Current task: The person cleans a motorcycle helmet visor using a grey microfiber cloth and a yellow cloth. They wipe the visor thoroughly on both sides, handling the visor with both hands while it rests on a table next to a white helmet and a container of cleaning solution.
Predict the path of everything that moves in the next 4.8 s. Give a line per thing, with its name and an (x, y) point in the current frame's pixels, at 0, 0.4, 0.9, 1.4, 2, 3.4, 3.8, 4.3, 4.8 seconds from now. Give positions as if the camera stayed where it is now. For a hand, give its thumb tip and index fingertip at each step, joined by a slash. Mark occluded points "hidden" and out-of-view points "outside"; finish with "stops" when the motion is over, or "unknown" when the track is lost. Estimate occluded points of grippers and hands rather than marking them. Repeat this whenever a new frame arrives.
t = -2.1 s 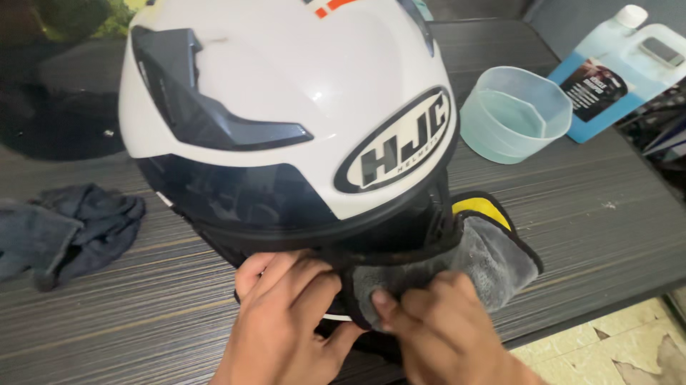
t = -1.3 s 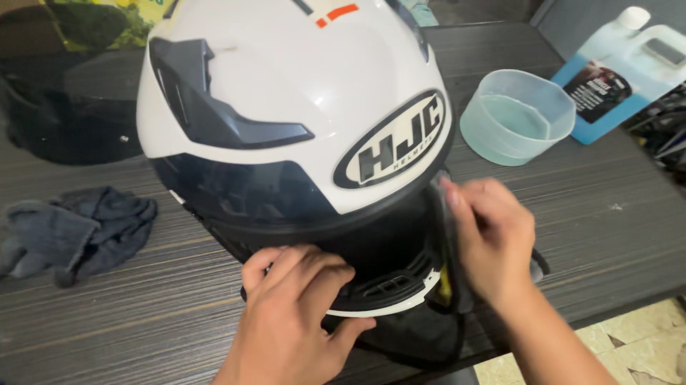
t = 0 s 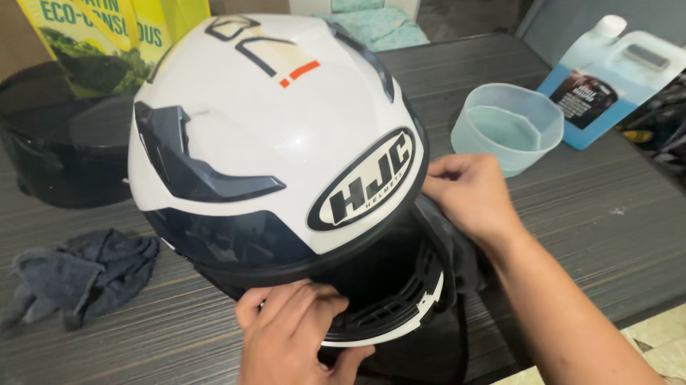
white HJC motorcycle helmet: (281, 176) (287, 182) (278, 170) (295, 146) (290, 118) (294, 145) (279, 144) (294, 143) outside
grey and yellow microfiber cloth: (459, 257) (457, 252) (465, 235) (471, 227) (460, 209) (410, 312) (449, 237) stops
left hand: (364, 350)/(336, 308) (367, 348)/(340, 308) (367, 344)/(343, 297) (397, 278)/(371, 237) (314, 267)/(280, 223) (312, 182)/(217, 38) (117, 122)/(62, 71) (136, 122)/(171, 103) outside
right hand: (419, 176)/(418, 179) (441, 204)/(439, 209) (449, 237)/(445, 238) (469, 249)/(466, 244) (435, 216)/(435, 208) (372, 309)/(346, 279) (497, 176)/(506, 156) (405, 192)/(430, 167) (404, 14)/(397, 15)

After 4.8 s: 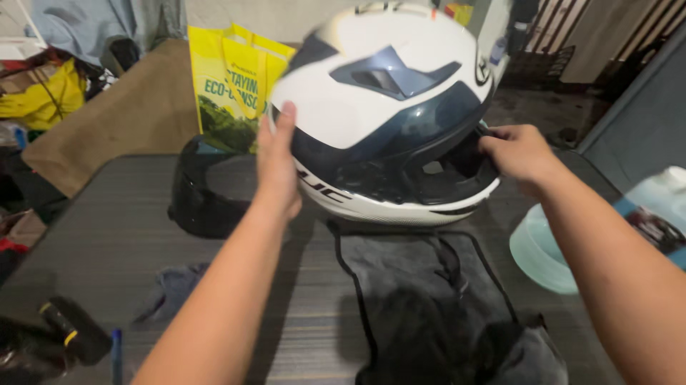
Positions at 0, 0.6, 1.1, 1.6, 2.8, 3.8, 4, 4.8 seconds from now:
white HJC motorcycle helmet: (384, 118) (366, 160) stops
dark tinted helmet visor: (212, 192) (212, 192) (212, 192) (224, 222) (435, 366) (429, 361) (429, 366) (427, 366)
grey and yellow microfiber cloth: (531, 358) hidden hidden hidden outside outside outside outside
left hand: (286, 110)/(288, 101) (300, 160)/(274, 163) (291, 172)/(256, 144) (223, 235)/(229, 222) outside/(529, 375) (421, 313)/(403, 306) (422, 317)/(391, 307) outside/(651, 306)
right hand: (482, 145)/(475, 142) (443, 174)/(438, 163) (458, 173)/(474, 156) (546, 354)/(569, 348) outside outside outside outside

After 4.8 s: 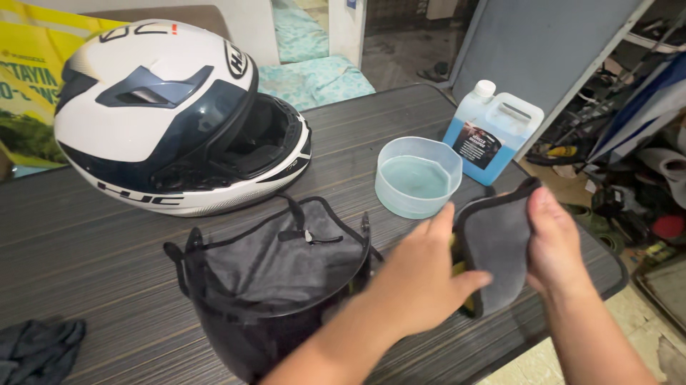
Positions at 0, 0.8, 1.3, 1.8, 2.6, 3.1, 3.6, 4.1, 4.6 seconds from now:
dark tinted helmet visor: (268, 321) (268, 321) (299, 329) (282, 340) (273, 329) (273, 325) (271, 333) (253, 347) (242, 329)
grey and yellow microfiber cloth: (495, 251) (456, 252) (462, 233) (459, 231) (461, 231) (459, 238) (389, 249) (396, 302) (364, 322)
left hand: (487, 276)/(444, 201) (423, 225)/(416, 206) (299, 327)/(286, 296) (290, 332)/(274, 313) (270, 261)/(262, 261) (270, 254)/(263, 259) (247, 258)/(247, 265) (243, 264)/(249, 284) (224, 266)/(234, 289)
right hand: (540, 196)/(516, 199) (442, 233)/(436, 213) (415, 198)/(411, 192) (408, 179)/(409, 174) (418, 155)/(425, 163) (415, 156)/(424, 154) (395, 206)/(391, 188) (283, 290)/(291, 231) outside/(252, 300)

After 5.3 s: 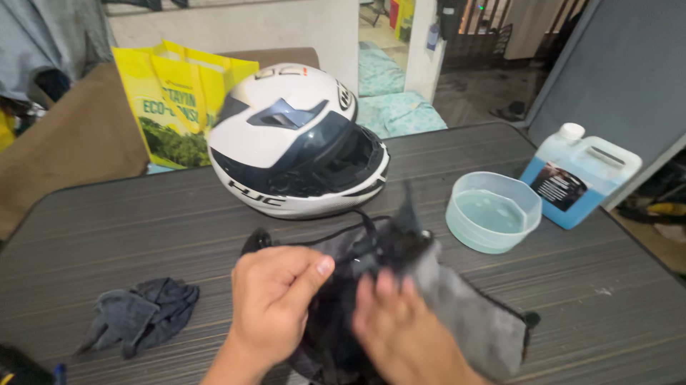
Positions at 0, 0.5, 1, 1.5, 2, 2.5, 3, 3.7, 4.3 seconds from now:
dark tinted helmet visor: (345, 299) (343, 294) (358, 270) (372, 220) (335, 209) (355, 206) (386, 255) (357, 262) (315, 268)
grey and yellow microfiber cloth: (466, 310) (454, 308) (405, 316) (433, 305) (384, 298) (414, 302) (456, 304) (431, 299) (432, 257)
left hand: (325, 262)/(320, 270) (322, 262)/(318, 271) (334, 249)/(339, 258) (322, 249)/(339, 251) (318, 254)/(327, 245) (331, 258)/(338, 252) (365, 345)/(373, 159) (357, 338)/(309, 182) (344, 336)/(266, 193)
right hand: (375, 328)/(370, 296) (369, 305)/(384, 246) (397, 290)/(409, 216) (331, 321)/(352, 256) (373, 298)/(404, 220) (449, 187)/(449, 154) (432, 154)/(412, 153) (429, 213)/(421, 152) (376, 293)/(387, 200)

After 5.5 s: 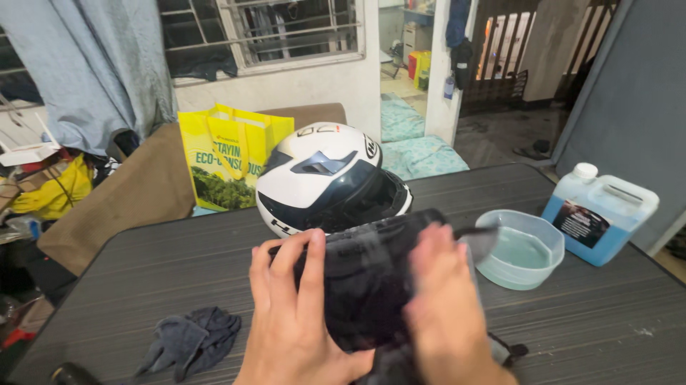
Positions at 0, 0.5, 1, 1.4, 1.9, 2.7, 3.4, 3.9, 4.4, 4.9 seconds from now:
dark tinted helmet visor: (362, 283) (359, 283) (375, 286) (354, 290) (357, 280) (353, 277) (367, 289) (354, 274) (361, 288) (362, 269)
grey and yellow microfiber cloth: (450, 294) (437, 320) (437, 317) (449, 292) (412, 309) (466, 313) (430, 342) (444, 295) (416, 327) (439, 306)
left hand: (372, 344)/(317, 233) (359, 342)/(304, 232) (374, 343)/(327, 240) (361, 338)/(343, 249) (358, 341)/(318, 235) (336, 327)/(296, 235) (363, 345)/(319, 243) (364, 339)/(329, 237) (359, 343)/(328, 245) (358, 342)/(332, 236)
right hand: (389, 301)/(401, 236) (430, 230)/(422, 193) (435, 253)/(438, 226) (371, 287)/(375, 271) (387, 320)/(431, 289) (518, 243)/(470, 232) (418, 246)/(412, 231) (388, 287)/(383, 275) (396, 263)/(396, 266) (379, 294)/(378, 293)

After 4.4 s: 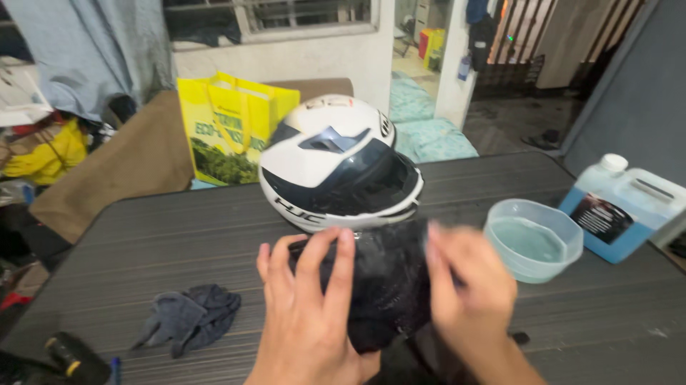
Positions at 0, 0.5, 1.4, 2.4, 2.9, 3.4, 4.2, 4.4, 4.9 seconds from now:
dark tinted helmet visor: (381, 280) (382, 259) (371, 286) (407, 283) (421, 278) (360, 212) (349, 269) (350, 275) (390, 288)
grey and yellow microfiber cloth: (439, 326) (468, 306) (483, 322) (457, 338) (461, 354) (451, 305) (431, 316) (442, 316) (453, 326)
left hand: (373, 338)/(348, 231) (372, 336)/(353, 222) (305, 289)/(286, 254) (378, 347)/(308, 244) (384, 351)/(338, 224) (359, 301)/(250, 190) (296, 257)/(386, 272) (305, 257)/(393, 283) outside/(279, 283)
right hand: (419, 254)/(419, 258) (400, 288)/(399, 286) (472, 239)/(469, 226) (452, 278)/(437, 250) (466, 274)/(431, 252) (495, 252)/(475, 227) (410, 226)/(417, 189) (414, 234)/(413, 216) (457, 240)/(458, 232)

